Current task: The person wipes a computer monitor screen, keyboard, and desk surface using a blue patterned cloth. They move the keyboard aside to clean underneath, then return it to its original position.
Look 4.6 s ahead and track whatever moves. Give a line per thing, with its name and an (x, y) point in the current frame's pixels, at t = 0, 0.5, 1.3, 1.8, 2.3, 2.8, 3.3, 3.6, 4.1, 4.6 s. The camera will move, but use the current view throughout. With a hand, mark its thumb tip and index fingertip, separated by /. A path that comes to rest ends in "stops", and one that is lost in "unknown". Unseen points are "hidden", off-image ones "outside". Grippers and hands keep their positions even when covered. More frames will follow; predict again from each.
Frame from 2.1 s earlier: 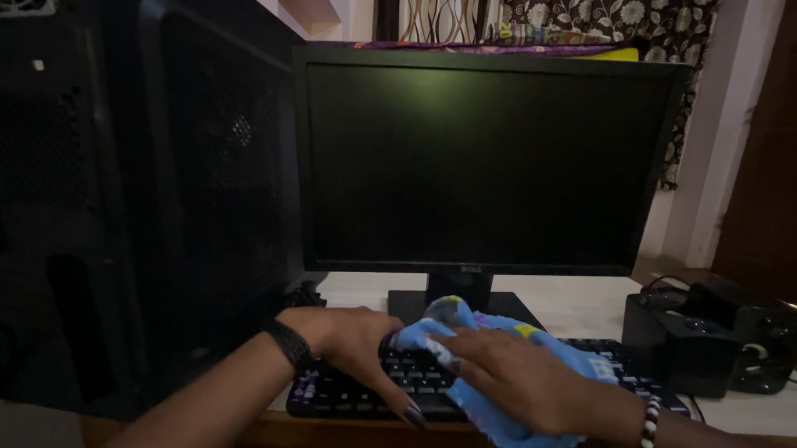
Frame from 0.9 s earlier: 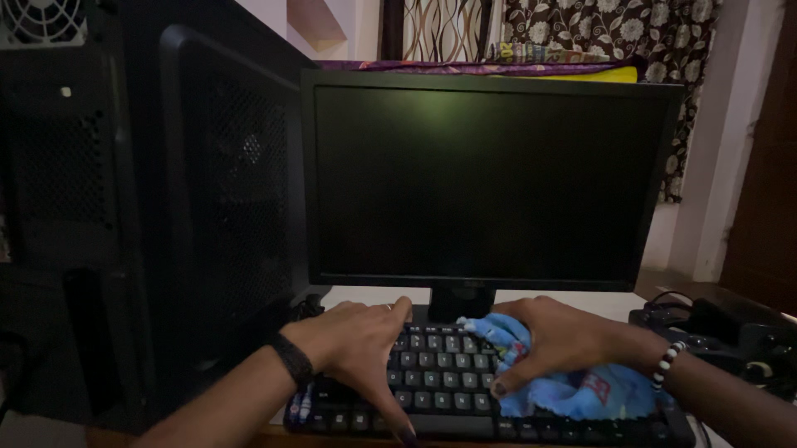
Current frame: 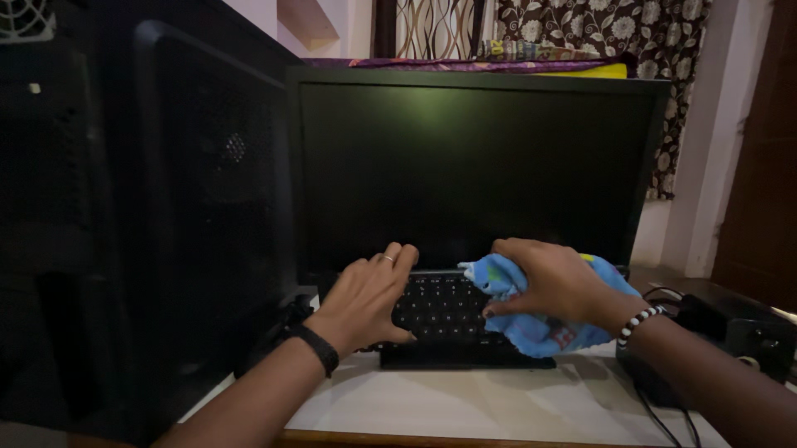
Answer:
blue patterned cloth: (545, 309) (527, 281) (509, 291) (514, 300) (512, 296) (493, 322) (453, 335) (446, 338) (444, 346) (598, 381)
black keyboard: (473, 309) (471, 307) (467, 308) (468, 319) (465, 309) (463, 307) (465, 303) (469, 306) (467, 316) (464, 338)
left hand: (412, 336)/(410, 262) (418, 335)/(410, 268) (433, 315)/(406, 261) (442, 320)/(397, 272) (438, 310)/(395, 264) (404, 316)/(396, 266) (404, 320)/(397, 264) (399, 305)/(396, 273) (401, 319)/(395, 297) (403, 364)/(400, 328)
right hand: (489, 315)/(495, 267) (514, 282)/(512, 242) (493, 286)/(494, 249) (477, 291)/(491, 255) (471, 282)/(484, 246) (479, 363)/(465, 337) (431, 371)/(405, 353) (390, 356)/(376, 347) (457, 364)/(468, 367) (520, 360)/(517, 361)

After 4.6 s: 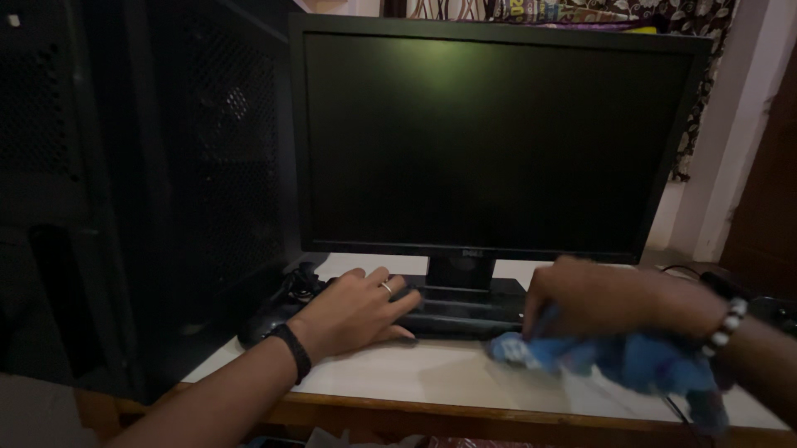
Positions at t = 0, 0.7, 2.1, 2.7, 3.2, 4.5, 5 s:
blue patterned cloth: (616, 361) (542, 356) (581, 386) (406, 330) (503, 338) (412, 343) (551, 332)
black keyboard: (473, 314) (475, 321) (466, 283) (470, 281) (466, 281) stops
left hand: (410, 338)/(407, 303) (432, 341)/(434, 307) (428, 246)/(406, 258) (425, 242)/(423, 224) (414, 268)/(434, 250) stops
right hand: (533, 337)/(530, 338) (478, 329)/(471, 324) (506, 354)/(509, 335) (384, 353)/(368, 345) (497, 341)/(483, 336) (426, 347)/(415, 337) (538, 360)/(520, 343)

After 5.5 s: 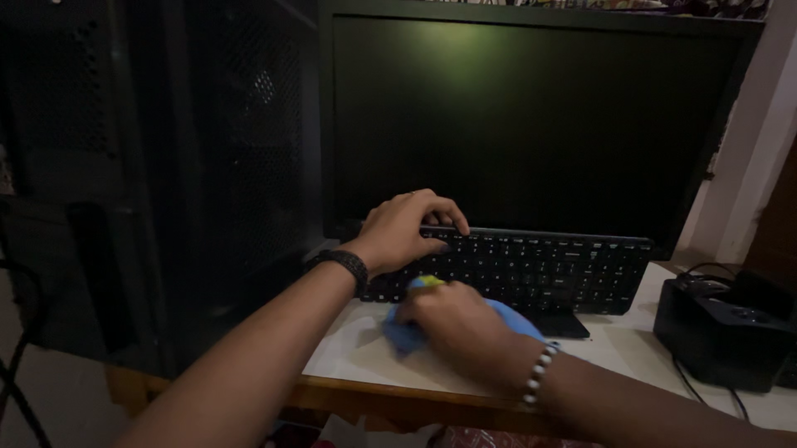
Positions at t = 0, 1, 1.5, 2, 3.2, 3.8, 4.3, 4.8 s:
blue patterned cloth: (448, 317) (607, 329) (520, 324) (466, 321) (654, 337) (615, 331) (605, 358) (476, 315)
black keyboard: (496, 270) (497, 270) (502, 273) (501, 273) (516, 321) (516, 342) (515, 352) (492, 348)
left hand: (448, 255)/(463, 236) (441, 253)/(465, 237) (449, 258)/(467, 238) (447, 257)/(465, 238) (430, 333)/(450, 301) (444, 381)/(426, 342) (441, 390)/(448, 338) (404, 322)/(402, 310)
right hand: (414, 330)/(402, 322) (551, 367)/(556, 337) (464, 355)/(453, 334) (410, 349)/(395, 345) (602, 284)/(596, 271) (554, 287)/(537, 274) (517, 302)/(518, 320) (413, 293)/(414, 306)

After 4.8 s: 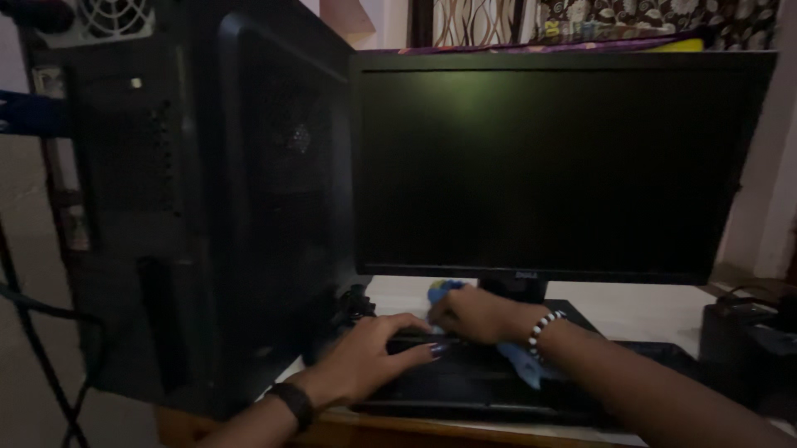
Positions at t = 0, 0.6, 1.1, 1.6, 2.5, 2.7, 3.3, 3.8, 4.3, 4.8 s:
blue patterned cloth: (504, 342) (498, 337) (496, 332) (488, 323) (614, 340) (603, 327) (625, 342) (633, 332) (602, 323) (596, 330)
black keyboard: (523, 377) (496, 381) (495, 375) (512, 382) (550, 386) stops
left hand: (434, 353)/(431, 339) (423, 331)/(419, 348) (419, 325)/(415, 340) (443, 303)/(400, 350) (491, 330)/(466, 356) (491, 328)/(465, 357) (490, 330)/(466, 351) (487, 337)/(470, 349) (473, 347)/(479, 341) (481, 341)/(478, 341)
right hand: (441, 322)/(443, 335) (430, 316)/(433, 324) (433, 320)/(435, 325) (425, 319)/(429, 323) (591, 317)/(583, 313) (575, 310)/(569, 301) (578, 326)/(594, 328) (563, 320)/(575, 316) (542, 296)/(548, 295) (555, 306)/(545, 299)

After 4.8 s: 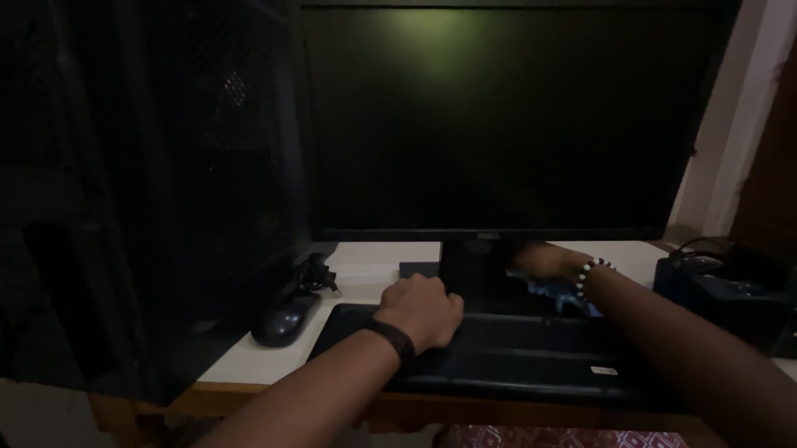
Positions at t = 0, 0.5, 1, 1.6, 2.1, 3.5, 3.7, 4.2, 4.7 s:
blue patterned cloth: (560, 294) (581, 291) (561, 283) (535, 284) (485, 267) (463, 299) (436, 285) (410, 263) (396, 270)
black keyboard: (513, 353) (512, 357) (514, 357) (518, 366) (518, 366) (518, 366) (517, 365) (512, 371) (509, 373)
left hand: (446, 311)/(443, 311) (454, 300)/(425, 323) (456, 302)/(429, 332) (455, 308)/(433, 308) (437, 244)/(442, 251) (412, 309)/(407, 289) (405, 305)/(383, 273) (401, 316)/(381, 266) (403, 319)/(380, 265)
right hand: (521, 272)/(512, 266) (509, 278)/(517, 278) (502, 304)/(495, 299) (475, 296)/(451, 285) (489, 191)/(466, 177) (462, 308)/(457, 317) (462, 305)/(451, 308) (398, 285)/(409, 276) (406, 293)/(412, 271)

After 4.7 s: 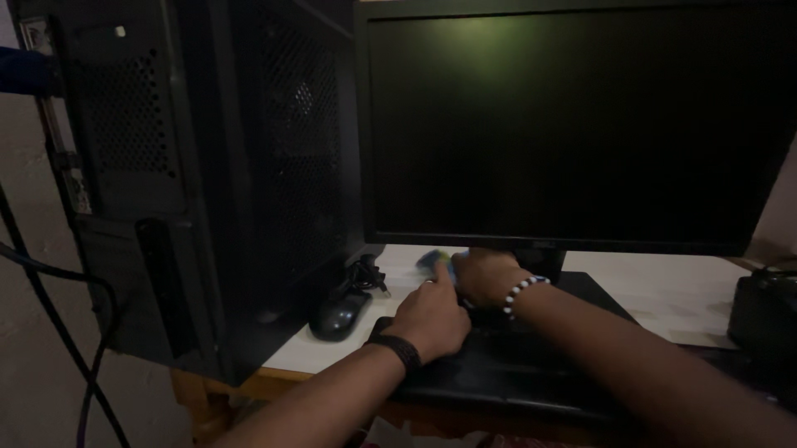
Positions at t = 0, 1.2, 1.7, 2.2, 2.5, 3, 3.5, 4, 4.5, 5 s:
blue patterned cloth: (448, 268) (575, 278) (501, 296) (474, 277) (514, 296) (551, 293) (514, 301) (498, 283) (490, 288) (572, 298)
left hand: (458, 317)/(435, 262) (460, 309)/(446, 315) (460, 313)/(448, 319) (456, 308)/(440, 288) (457, 308)/(440, 288) (459, 308)/(446, 295) (460, 309)/(450, 298) (451, 311)/(442, 268) (450, 309)/(438, 257) (468, 307)/(442, 291)
right hand: (459, 291)/(465, 270) (570, 286)/(570, 289) (520, 311)/(529, 309) (495, 304)/(503, 320) (528, 310)/(522, 300) (568, 322)/(578, 297) (516, 314)/(496, 271) (462, 304)/(455, 288) (472, 306)/(475, 312) (573, 308)/(581, 319)

